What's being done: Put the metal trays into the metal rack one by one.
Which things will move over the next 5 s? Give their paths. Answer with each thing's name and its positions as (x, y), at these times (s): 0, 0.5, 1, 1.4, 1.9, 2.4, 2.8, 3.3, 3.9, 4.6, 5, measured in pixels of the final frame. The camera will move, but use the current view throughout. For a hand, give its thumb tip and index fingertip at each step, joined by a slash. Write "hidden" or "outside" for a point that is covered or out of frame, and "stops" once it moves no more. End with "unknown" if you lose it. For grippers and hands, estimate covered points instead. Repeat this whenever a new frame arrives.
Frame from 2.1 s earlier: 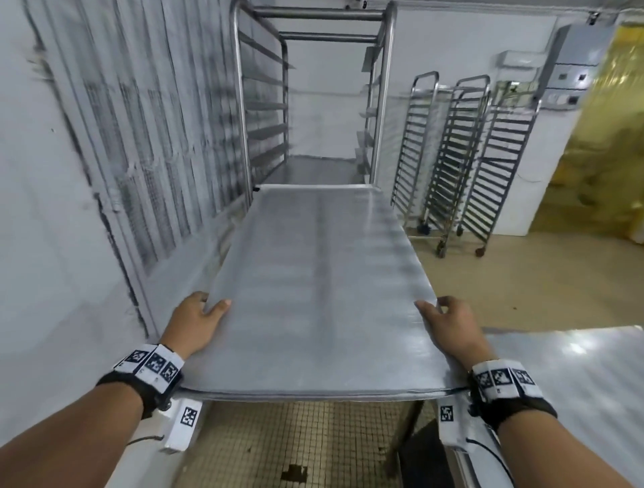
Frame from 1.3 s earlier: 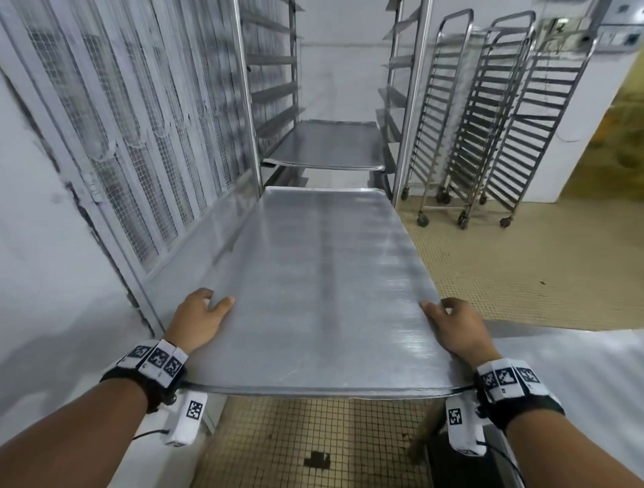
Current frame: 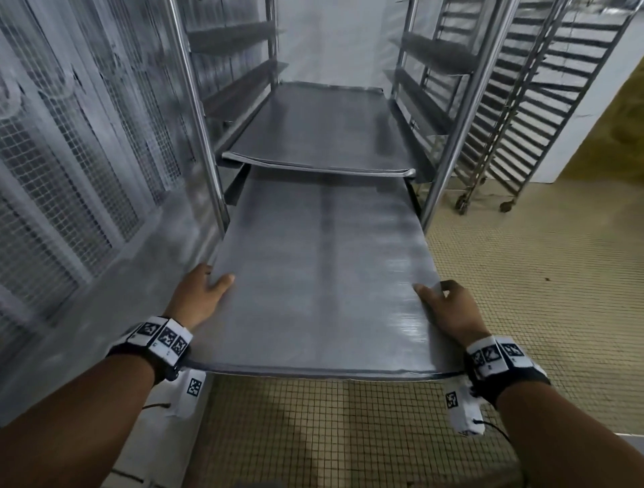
flat metal tray: (325, 257) (324, 230) (321, 216) (324, 219) (324, 216) (322, 214) (324, 214) (325, 207) (322, 195) (320, 191) (316, 192)
left hand: (232, 276)/(214, 273) (240, 244)/(229, 245) (250, 211)/(236, 219) (251, 210)/(236, 218) (246, 219)/(229, 212) (319, 256)/(307, 243) (314, 266)/(303, 259) (312, 252)/(304, 240) (313, 223)/(306, 218) (310, 205)/(310, 202) (324, 234)/(317, 209)
right hand: (416, 283)/(430, 294) (405, 251)/(420, 259) (396, 222)/(409, 228) (396, 221)/(405, 226) (402, 229)/(417, 234) (323, 256)/(339, 252) (328, 272)/(339, 256) (330, 254)/(339, 242) (327, 221)/(333, 218) (326, 205)/(329, 204) (346, 247)/(350, 232)

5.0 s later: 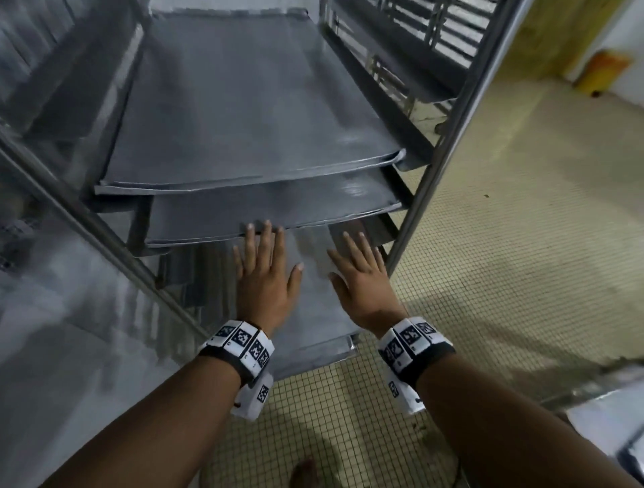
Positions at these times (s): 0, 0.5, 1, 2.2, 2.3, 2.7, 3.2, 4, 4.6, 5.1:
left hand: (299, 264)/(280, 230) (580, 403)/(546, 391) outside outside outside outside outside outside outside outside
right hand: (333, 274)/(331, 248) (630, 450)/(624, 449) outside outside outside outside outside outside outside outside

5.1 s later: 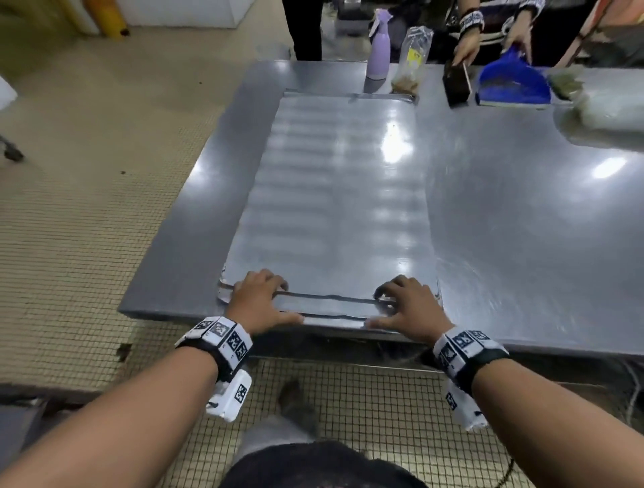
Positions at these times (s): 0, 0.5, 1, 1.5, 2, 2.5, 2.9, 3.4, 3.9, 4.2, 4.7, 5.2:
flat metal tray: (339, 191) (338, 220) (334, 223) (328, 222) (344, 242) (379, 280) (387, 297) (378, 287) (379, 282) (395, 294) (399, 261) (361, 159)
left hand: (305, 317)/(289, 294) (302, 343)/(289, 335) (257, 314)/(232, 308) (255, 311)/(227, 299) (264, 340)/(235, 321) (289, 392)/(260, 352) (289, 417)/(258, 374) (274, 338)/(266, 336) (281, 336)/(271, 335) (292, 344)/(280, 345) (301, 322)/(288, 328) (262, 231)/(251, 241)
right hand: (365, 321)/(375, 302) (375, 346)/(388, 341) (416, 323)/(444, 307) (416, 326)/(443, 316) (432, 353)/(464, 324) (472, 404)/(497, 344) (491, 420)/(498, 363) (496, 340)/(493, 360) (496, 346)/(495, 348) (512, 344)/(514, 353) (514, 294)/(516, 298) (471, 172)/(475, 184)

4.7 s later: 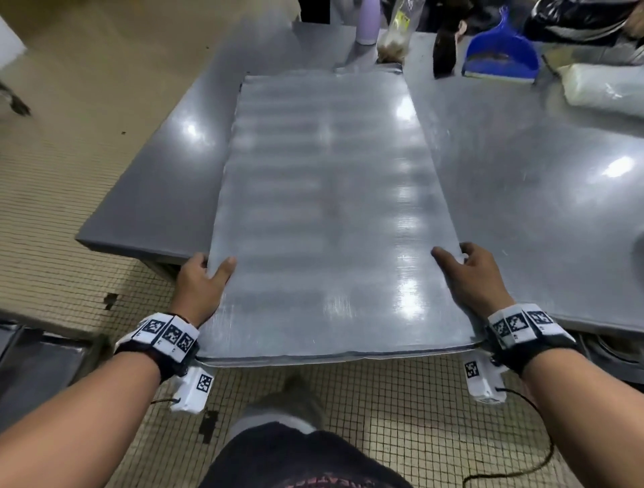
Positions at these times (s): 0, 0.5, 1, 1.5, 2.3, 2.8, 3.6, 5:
flat metal tray: (330, 206) (299, 99) (205, 75) outside outside outside outside outside
left hand: (233, 257)/(224, 263) (199, 166)/(191, 177) (103, 223)/(90, 253) outside outside outside outside outside
right hand: (432, 244)/(440, 252) (406, 124)/(415, 139) (337, 67)/(342, 72) (145, 163)/(164, 161) (50, 314)/(105, 296) outside/(24, 324) outside outside

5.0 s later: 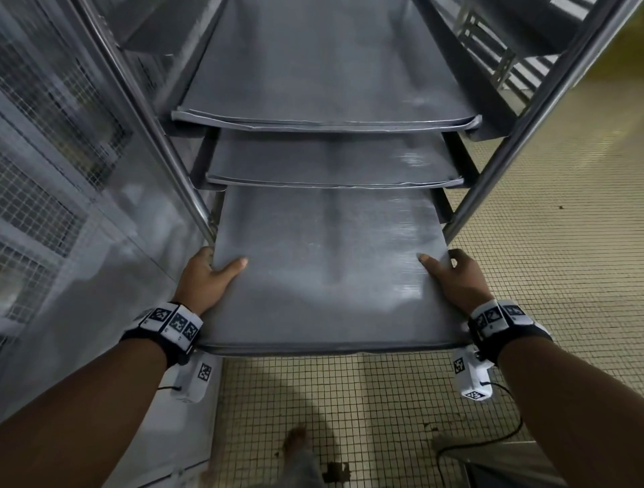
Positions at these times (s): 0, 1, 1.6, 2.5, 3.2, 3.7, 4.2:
flat metal tray: (332, 257) (342, 277) (335, 263) (327, 210) (319, 195) stops
tall wheeled metal tray rack: (330, 96) (330, 96) (330, 96) (330, 96) (330, 96) (335, 36) (338, 2)
left hand: (245, 258)/(232, 254) (316, 362)/(302, 325) (316, 338)/(311, 303) (309, 233)/(307, 220) (276, 278)/(259, 255) outside outside
right hand: (421, 254)/(436, 256) (381, 359)/(384, 326) (374, 337)/(371, 316) (357, 230)/(355, 219) (401, 259)/(407, 246) outside outside

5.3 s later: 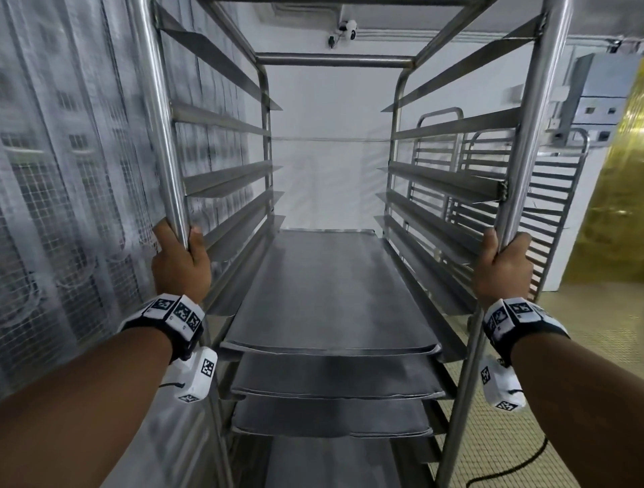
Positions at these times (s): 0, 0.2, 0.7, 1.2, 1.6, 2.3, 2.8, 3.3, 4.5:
tall wheeled metal tray rack: (332, 282) (331, 275) (330, 261) (324, 251) (327, 243) (339, 230) (338, 220) (334, 210) (339, 198)
left hand: (193, 229)/(171, 226) (205, 221)/(183, 219) (223, 208)/(201, 208) (225, 200)/(208, 200) (239, 197)/(226, 195) (280, 188)/(263, 186) (284, 182)/(271, 180) (285, 176)/(275, 175) (305, 171)/(298, 172)
right hand: (498, 231)/(508, 248) (481, 223)/(490, 239) (457, 213)/(465, 224) (429, 206)/(440, 217) (426, 200)/(434, 210) (427, 189)/(433, 197) (407, 182)/(414, 189) (390, 177)/(396, 184) (386, 171)/(391, 176)

